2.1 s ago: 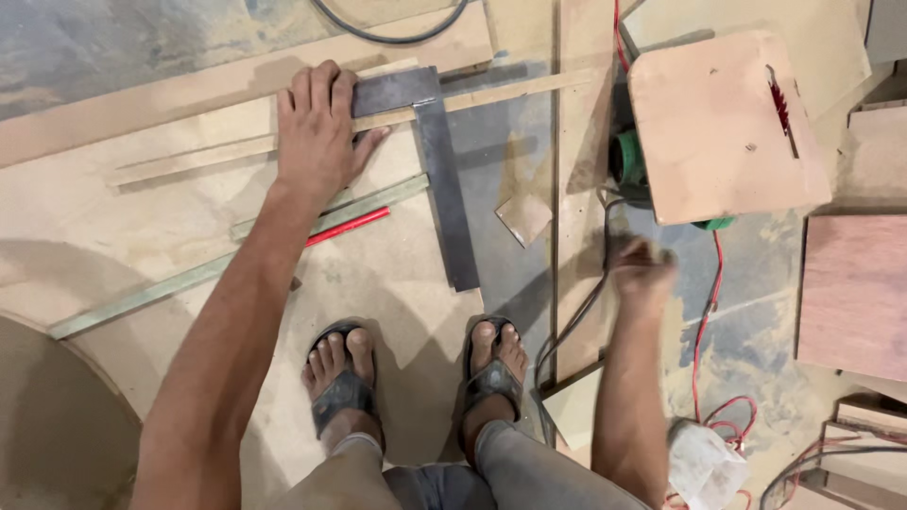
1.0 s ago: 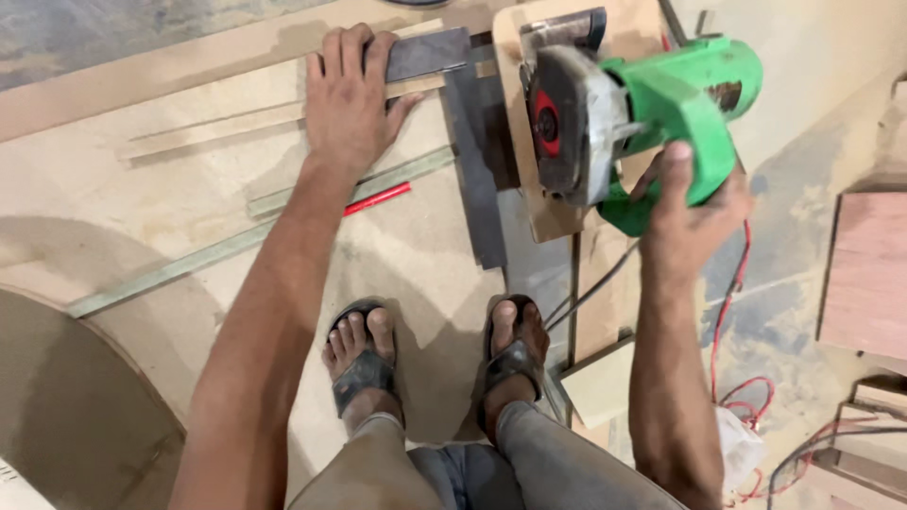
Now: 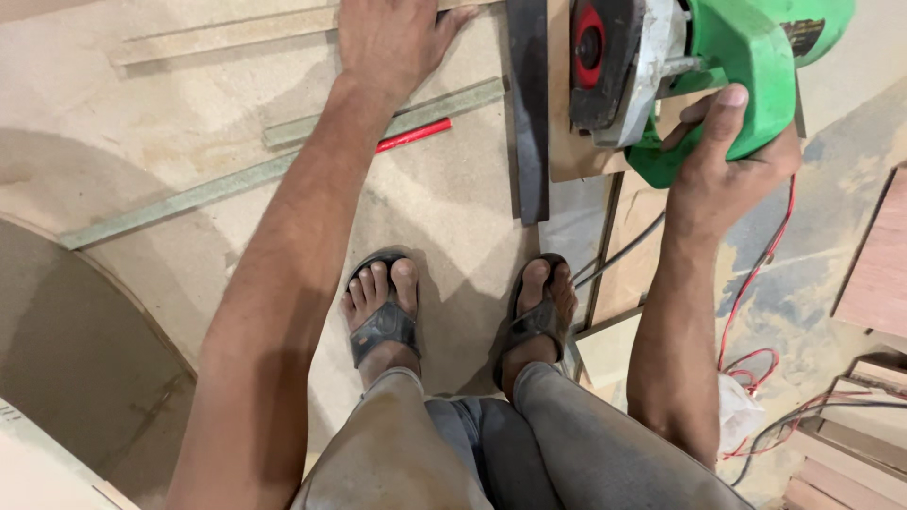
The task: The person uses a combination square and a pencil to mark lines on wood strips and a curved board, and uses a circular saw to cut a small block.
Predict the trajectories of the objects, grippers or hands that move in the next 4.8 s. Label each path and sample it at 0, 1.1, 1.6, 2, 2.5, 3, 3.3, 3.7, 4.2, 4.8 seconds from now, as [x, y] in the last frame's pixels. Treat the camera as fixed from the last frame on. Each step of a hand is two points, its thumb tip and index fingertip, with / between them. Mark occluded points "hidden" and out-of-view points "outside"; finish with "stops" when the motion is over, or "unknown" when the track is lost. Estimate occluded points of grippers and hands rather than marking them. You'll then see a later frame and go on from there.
green circular saw with plywood base: [694, 71] [689, 73] [687, 71] [674, 60] [764, 70] [839, 71] [816, 76] stops
dark metal try square: [529, 78] [529, 86] [527, 85] [519, 80] [509, 74] [525, 81] [526, 92] [581, 87] [490, 254] [488, 258]
red pencil: [411, 136] [411, 136] [411, 136] [411, 136] [411, 136] [411, 136] [411, 136] [368, 209] [222, 115] [247, 119]
long pale wood strip: [319, 21] [326, 28] [327, 36] [330, 40] [334, 46] [382, 62] [293, 35] stops
left hand: [472, 19]/outside [472, 25]/[433, 9] [475, 31]/[438, 1] unknown
right hand: [738, 89]/[707, 103] [737, 80]/[708, 88] [736, 76]/[708, 87] [735, 37]/[711, 48] [859, 126]/[816, 111] [857, 192]/[809, 174] [528, 201]/[568, 172] [555, 210]/[580, 215] [507, 301]/[533, 289] [313, 110]/[315, 48]

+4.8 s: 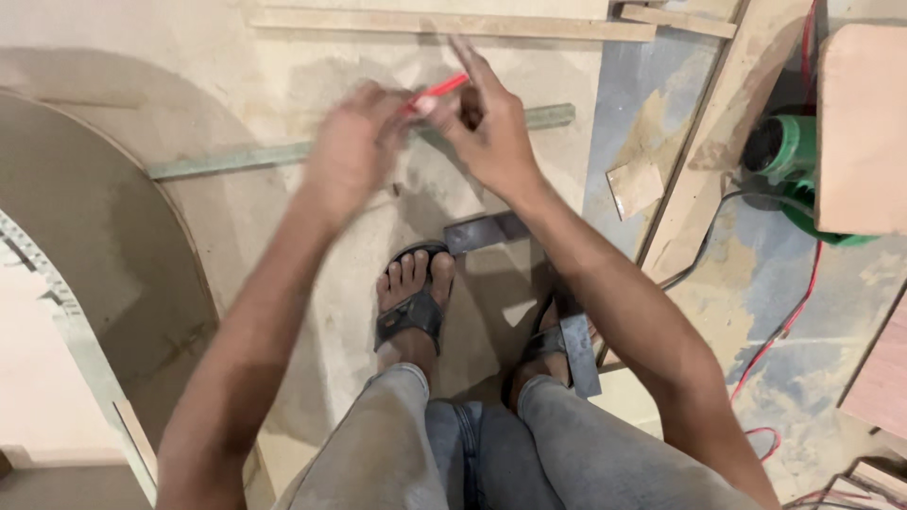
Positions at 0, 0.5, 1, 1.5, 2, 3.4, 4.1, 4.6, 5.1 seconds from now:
red pencil: [435, 92] [531, 91] [651, 114] [638, 68] [635, 65] [637, 56] [639, 46] [602, 54] [543, 71]
short greenish wood strip: [453, 119] [441, 111] [414, 116] [576, 22] [556, 21] [544, 23] [548, 21] [552, 21] [525, 16]
left hand: [402, 119]/[405, 102] [434, 139]/[424, 94] [382, 134]/[375, 116] [532, 53]/[540, 17] [494, 55]/[494, 22] [500, 52]/[493, 23] stops
right hand: [436, 105]/[447, 54] [625, 38]/[582, 78] [636, 67]/[621, 92] [614, 48]/[627, 8] [617, 43]/[628, 6] [612, 35]/[622, 23] [610, 34]/[623, 20] [530, 76]/[521, 23] [559, 81]/[547, 18]

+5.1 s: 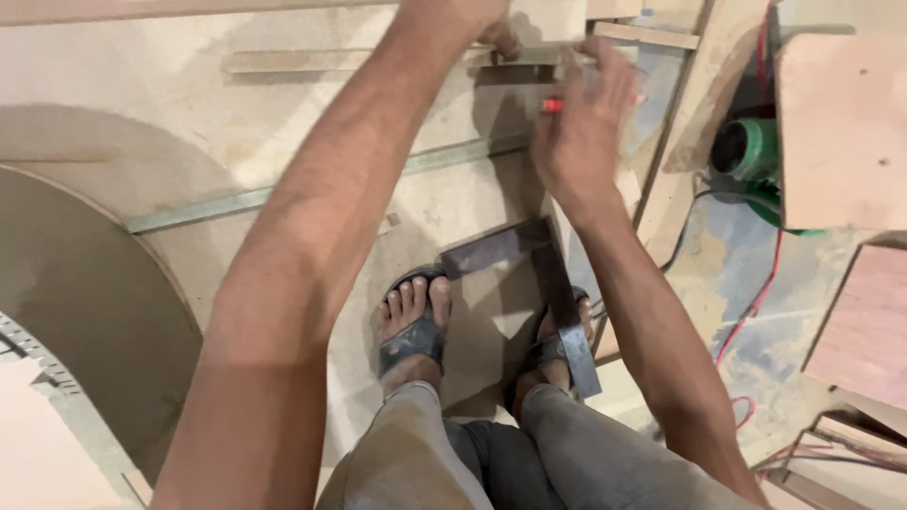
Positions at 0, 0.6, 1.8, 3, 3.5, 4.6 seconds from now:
green circular saw with plywood base: [829, 135] [829, 135] [829, 135] [829, 135] [829, 135] outside
dark metal try square: [551, 273] [551, 273] [551, 273] [586, 263] [615, 100] [606, 119]
red pencil: [556, 105] [501, 149] [576, 79] [452, 233] stops
long pale wood strip: [354, 60] [354, 60] [354, 60] [522, 36] [526, 59] [500, 39]
short greenish wood strip: [546, 54] [572, 52] [547, 56] [473, 218] stops
right hand: [562, 109]/[556, 47] [491, 154]/[506, 139] [567, 77]/[574, 43] [598, 316]/[627, 294] [561, 152]/[593, 138] outside

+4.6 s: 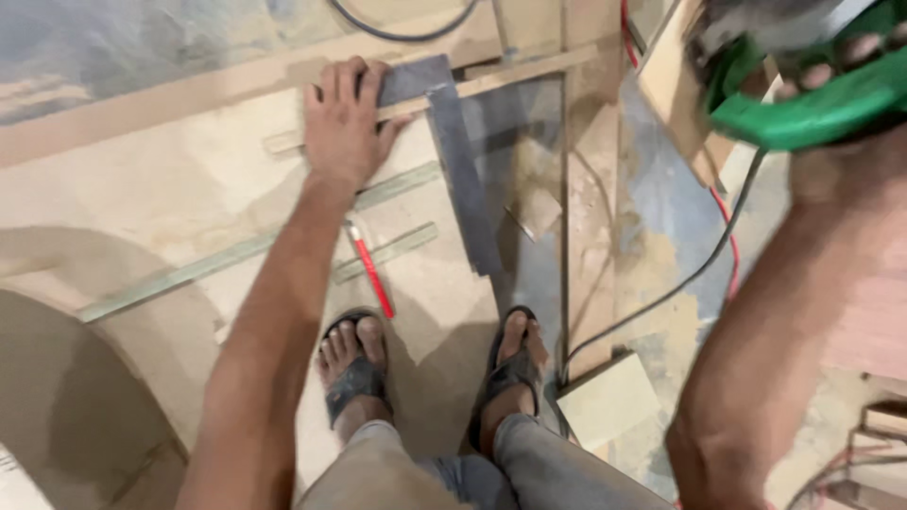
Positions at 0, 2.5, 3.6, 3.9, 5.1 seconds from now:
green circular saw with plywood base: [779, 71] [555, 123] [710, 101] [752, 92] [757, 97]
dark metal try square: [452, 139] hidden [462, 147] [464, 141] [521, 341]
long pale wood strip: [418, 105] hidden [408, 117] [402, 118] [269, 144]
short greenish wood strip: [387, 252] [387, 252] [387, 252] [387, 252] [416, 256]
right hand: outside [598, 116]/[591, 124] [787, 123]/[754, 119] [787, 149]/[769, 132] [544, 394]/[567, 361]

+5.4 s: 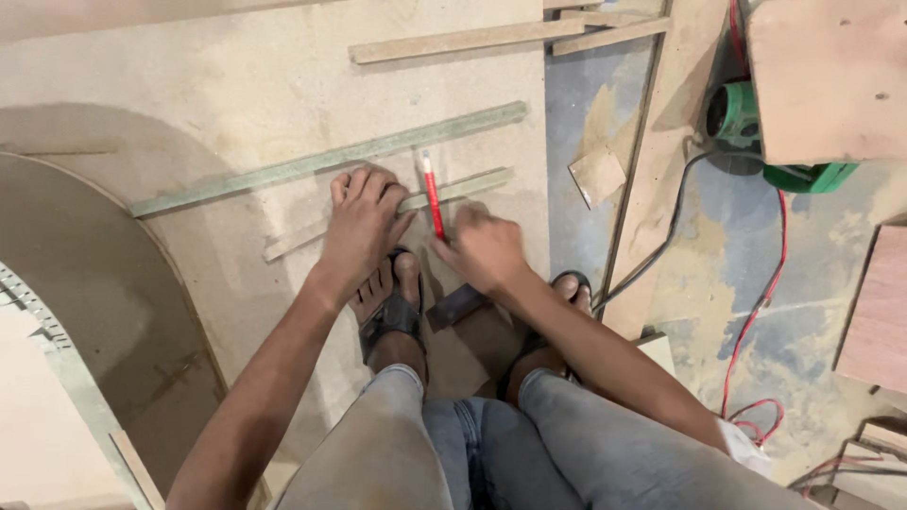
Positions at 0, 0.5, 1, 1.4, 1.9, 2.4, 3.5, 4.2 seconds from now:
red pencil: [434, 198] [598, 24] [569, 18] [557, 35] [555, 31] [561, 27] [455, 93] [427, 89]
short greenish wood strip: [453, 190] [476, 50] [498, 27] [499, 29] [495, 32] [493, 32] [490, 43] [484, 47]
left hand: [410, 215]/[402, 194] [420, 82]/[417, 55] [457, 50]/[451, 19] [453, 55]/[449, 25] [453, 57]/[448, 32] [451, 56]/[447, 31] [433, 60]/[419, 2] [430, 62]/[412, 12]
right hand: [441, 243]/[464, 232] [591, 44]/[589, 20] [561, 26]/[569, 8] [566, 37]/[567, 18] [560, 32]/[564, 11] [553, 30]/[564, 15] [480, 103]/[463, 45] [419, 153]/[422, 87]

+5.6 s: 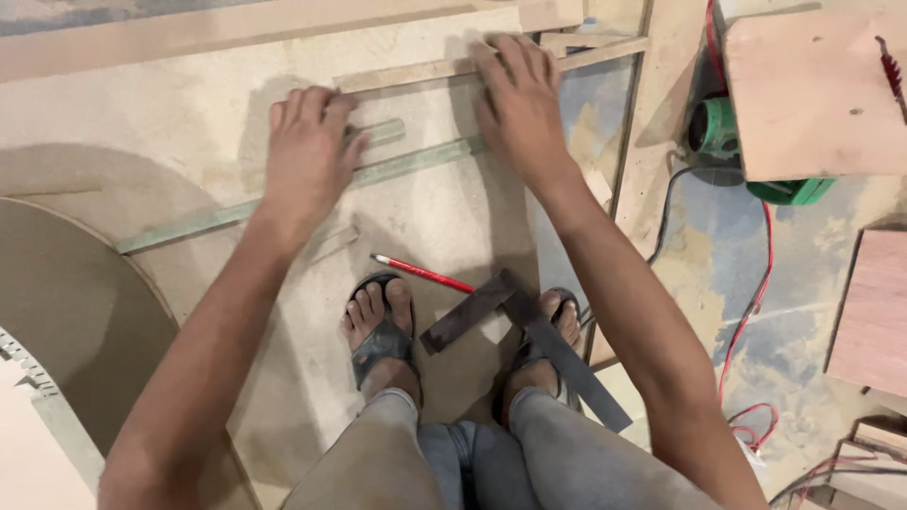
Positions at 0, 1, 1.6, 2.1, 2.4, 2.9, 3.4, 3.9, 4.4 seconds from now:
green circular saw with plywood base: [805, 103] [805, 103] [805, 103] [805, 103] [804, 86] [826, 41] [678, 68] [651, 65] [650, 54]
dark metal try square: [539, 326] [533, 113] [524, 85] [526, 82] stops
long pale wood strip: [446, 68] [560, 35] [561, 22] [567, 19] [573, 20] [583, 19] [501, 33] [495, 32] [491, 26]
short greenish wood strip: [371, 135] hidden [361, 74] stops
left hand: [371, 141]/[359, 112] [450, 112]/[422, 65] [474, 80]/[460, 8] [484, 73]/[468, 3] [484, 66]/outside [486, 64]/outside [484, 65]/[477, 2] [495, 57]/outside [492, 50]/[481, 4]
right hand: [488, 100]/[484, 64] [595, 54]/[591, 34] [591, 49]/[582, 28] [651, 125]/[654, 114] [797, 178]/[772, 160] outside [734, 87]/[722, 95] [687, 74]/[684, 74] [687, 56]/[678, 71]

